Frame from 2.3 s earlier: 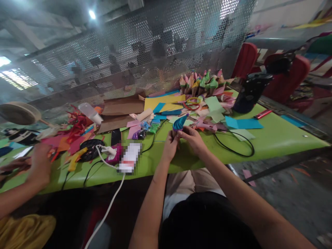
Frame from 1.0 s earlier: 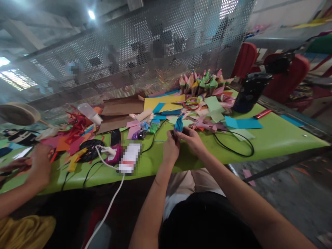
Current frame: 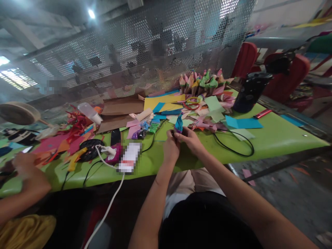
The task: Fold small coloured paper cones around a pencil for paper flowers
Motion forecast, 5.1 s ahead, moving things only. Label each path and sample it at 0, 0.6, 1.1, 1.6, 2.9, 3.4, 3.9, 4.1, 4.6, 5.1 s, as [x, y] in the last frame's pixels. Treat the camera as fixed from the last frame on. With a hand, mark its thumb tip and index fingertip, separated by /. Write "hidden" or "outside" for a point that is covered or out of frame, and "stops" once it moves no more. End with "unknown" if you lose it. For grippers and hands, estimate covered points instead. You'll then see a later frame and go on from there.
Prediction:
left hand: [177, 137]/[174, 132] [177, 134]/[174, 133] [180, 135]/[178, 134] [181, 135]/[180, 132] [182, 134]/[181, 133] [182, 132]/[181, 133] [182, 133]/[182, 133] [180, 132]/[184, 135] [179, 131]/[182, 133] [175, 130]/[183, 134]
right hand: [173, 134]/[174, 131] [174, 134]/[174, 131] [176, 133]/[177, 132] [177, 131]/[178, 133] [179, 130]/[178, 132] [180, 129]/[178, 128] stops

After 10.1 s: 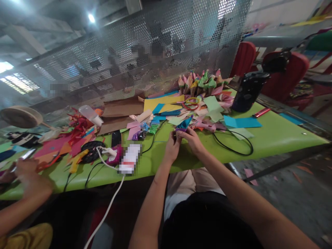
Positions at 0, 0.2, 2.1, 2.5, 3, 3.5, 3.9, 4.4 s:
blue and brown paper cone with purple trim: [182, 127] [181, 126] [178, 126] stops
left hand: [180, 134]/[179, 133] [180, 133]/[178, 134] [177, 131]/[177, 135] [176, 131]/[180, 135] [173, 130]/[177, 134] unknown

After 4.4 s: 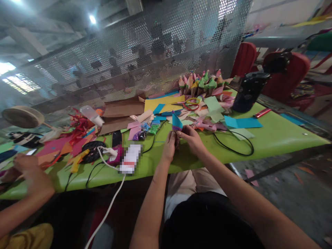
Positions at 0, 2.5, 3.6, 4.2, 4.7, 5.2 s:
blue and brown paper cone with purple trim: [176, 126] [175, 127] [175, 128] [175, 129] [172, 128] [164, 126]

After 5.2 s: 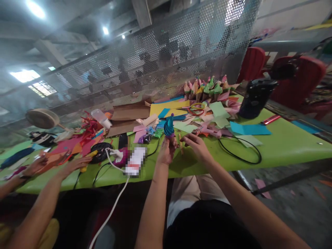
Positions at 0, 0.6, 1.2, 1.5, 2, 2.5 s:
blue and brown paper cone with purple trim: [169, 131] [162, 127] [150, 115] [148, 113] [148, 119] [147, 125]
left hand: [167, 132]/[173, 138] [164, 133]/[168, 138] [152, 116]/[156, 123] [153, 118]/[152, 122] unknown
right hand: [182, 138]/[183, 143] [186, 146]/[187, 152] [189, 151]/[188, 158] [191, 153]/[190, 162] [193, 156]/[193, 165] [192, 160]/[194, 166]

